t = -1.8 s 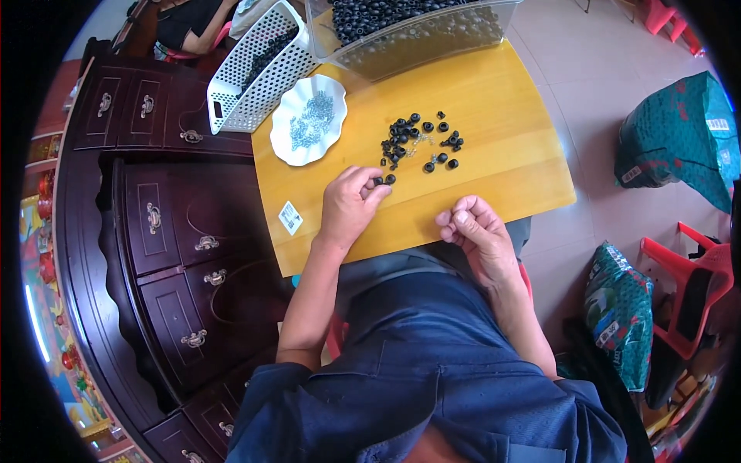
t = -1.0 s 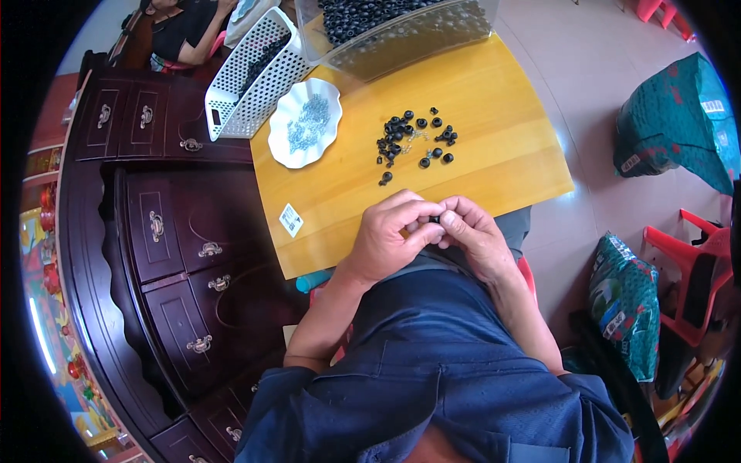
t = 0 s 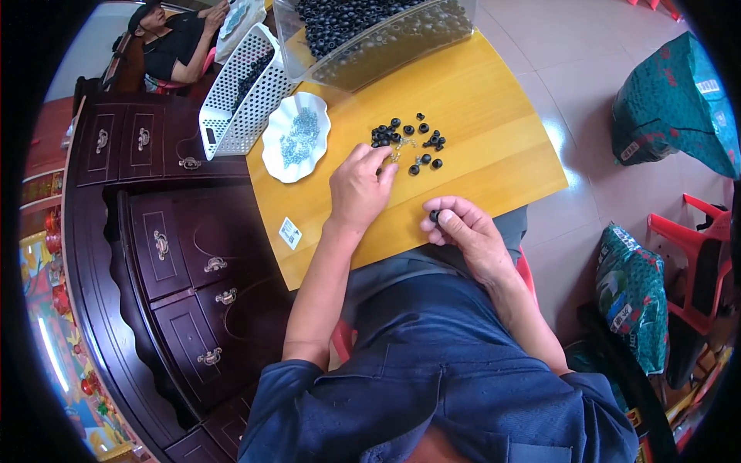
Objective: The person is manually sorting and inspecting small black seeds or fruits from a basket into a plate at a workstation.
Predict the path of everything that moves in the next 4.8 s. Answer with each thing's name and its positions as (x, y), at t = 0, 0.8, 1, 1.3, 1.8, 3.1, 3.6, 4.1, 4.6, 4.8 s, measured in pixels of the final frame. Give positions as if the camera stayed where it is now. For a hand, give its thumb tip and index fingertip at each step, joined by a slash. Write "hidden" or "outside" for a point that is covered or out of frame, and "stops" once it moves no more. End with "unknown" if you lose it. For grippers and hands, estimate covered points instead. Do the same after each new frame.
small black plastic plunger: hidden (370, 171) (370, 171) (370, 171) (370, 171) (370, 171) (375, 182) (380, 193) (428, 216) (431, 219)
tiny metal spring: hidden (417, 202) (431, 211) hidden hidden hidden hidden hidden hidden hidden
left hand: (393, 167)/(390, 155) (411, 206)/(411, 196) (425, 214)/(428, 206) (433, 217)/(437, 204) (427, 217)/(432, 204) (362, 177)/(358, 169) (366, 167)/(362, 164) (376, 198)/(374, 193) (424, 219)/(420, 211) (429, 223)/(423, 216)
right hand: (443, 212)/(427, 207) (449, 208)/(436, 200) (444, 211)/(434, 200) (449, 208)/(439, 198) (446, 208)/(440, 198) (447, 219)/(434, 207) (451, 210)/(439, 200) stops

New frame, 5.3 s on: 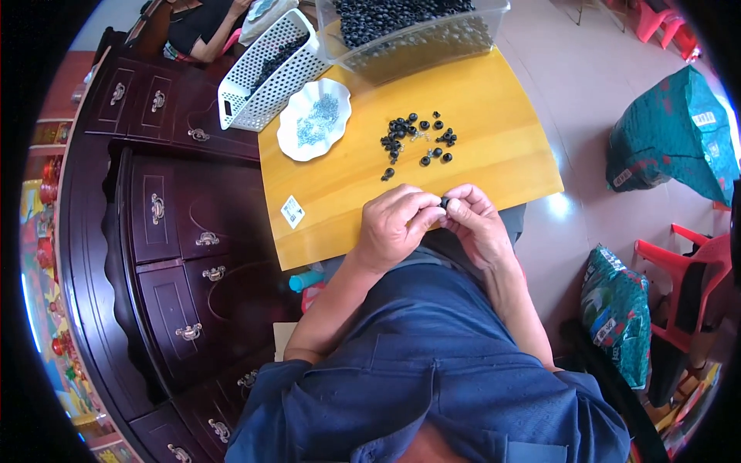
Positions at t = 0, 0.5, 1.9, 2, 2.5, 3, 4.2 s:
round black plastic bead: (445, 203) (443, 222) (371, 199) (366, 191) (337, 153) (311, 118) hidden
left hand: (439, 210)/(434, 203) (441, 232)/(436, 217) (377, 204)/(372, 195) (383, 207)/(379, 200) (378, 212)/(374, 206) (315, 122)/(310, 115) (400, 186)/(395, 176)
right hand: (452, 204)/(450, 198) (452, 222)/(452, 215) (479, 215)/(480, 210) (475, 215)/(477, 209) (486, 220)/(483, 212) (470, 220)/(467, 209) (451, 237)/(438, 235)

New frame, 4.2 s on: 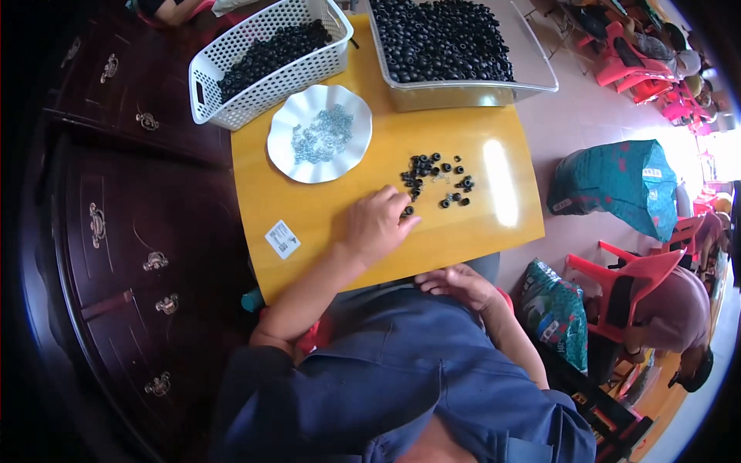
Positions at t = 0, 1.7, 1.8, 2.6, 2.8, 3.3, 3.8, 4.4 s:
round black plastic bead: (409, 211) (440, 248) (440, 243) (446, 239) (453, 240) (450, 235) (444, 248) (448, 257)
left hand: (413, 217)/(407, 206) (412, 183)/(414, 176) (410, 179)/(409, 176) (459, 264)/(464, 256) (477, 292)/(482, 286) (458, 264)/(460, 259) (450, 261)/(452, 255) (451, 264)/(454, 256)
right hand: (453, 266)/(431, 260) (449, 243)/(431, 254) (450, 239)/(432, 251) (458, 236)/(439, 245) (465, 238)/(445, 245) (466, 235)/(442, 238) (458, 248)/(438, 251) (458, 256)/(439, 257)

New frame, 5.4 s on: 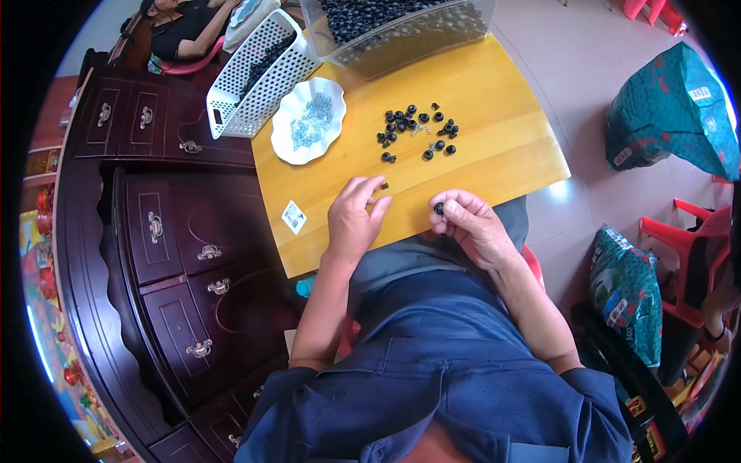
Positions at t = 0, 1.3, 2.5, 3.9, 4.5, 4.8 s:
round black plastic bead: (439, 208) (436, 205) (431, 222) (396, 223) (382, 192) (338, 143)
small black plastic plunger: (384, 185) (431, 204) hidden hidden hidden hidden
left hand: (384, 199)/(381, 181) (430, 208)/(424, 202) (438, 235)/(437, 215) (397, 230)/(405, 225) (369, 210)/(391, 192) (332, 147)/(335, 137)
right hand: (451, 202)/(434, 204) (446, 206)/(432, 201) (439, 217)/(426, 227) (444, 231)/(433, 235) (445, 220)/(436, 223) (447, 212)/(438, 218)

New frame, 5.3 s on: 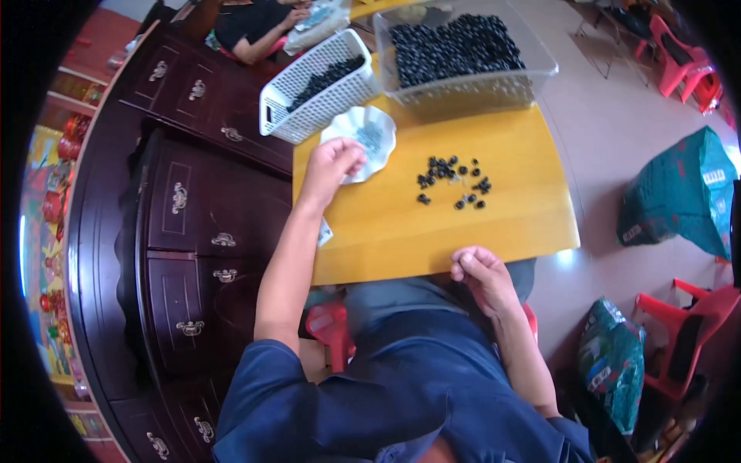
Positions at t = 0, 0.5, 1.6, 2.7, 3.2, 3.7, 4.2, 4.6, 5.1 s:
round black plastic bead: (421, 198) hidden hidden (455, 256) (457, 254) (459, 253) (462, 251) (469, 249) (462, 248)
left hand: (357, 151)/(360, 152) (426, 201)/(426, 191) (457, 252)/(465, 244) (443, 184)/(440, 183) (452, 252)/(448, 251) (455, 256)/(455, 253) (452, 248)/(450, 245) stops
right hand: (464, 255)/(454, 258) (459, 257)/(450, 260) (467, 248)/(450, 250) (462, 255)/(447, 247) (461, 254)/(447, 258) (461, 251)/(448, 261) (471, 246)/(452, 245) (485, 248)/(464, 243) (472, 251)/(461, 238)

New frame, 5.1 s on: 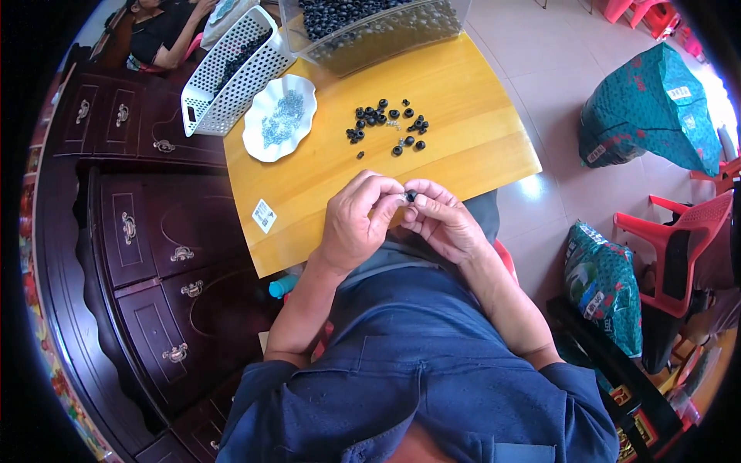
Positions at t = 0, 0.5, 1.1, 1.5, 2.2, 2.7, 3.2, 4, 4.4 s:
round black plastic bead: (411, 196) (407, 197) (406, 200) (411, 194) (410, 194) (405, 197) (409, 199) (403, 214) (401, 220)
small black plastic plunger: (360, 154) (360, 154) (360, 154) (360, 154) (370, 168) (400, 196) (406, 199) hidden hidden
left hand: (398, 196)/(394, 192) (397, 199)/(395, 194) (400, 203)/(397, 197) (358, 169)/(354, 156) (364, 169)/(364, 167) (394, 200)/(394, 191) (401, 205)/(398, 196) (405, 232)/(406, 206) (409, 233)/(400, 217)
right hand: (421, 196)/(406, 185) (412, 200)/(403, 190) (408, 205)/(401, 195) (421, 196)/(409, 185) (419, 195)/(408, 185) (415, 198)/(407, 189) (419, 200)/(410, 188) (412, 209)/(411, 199) (409, 214)/(411, 204)

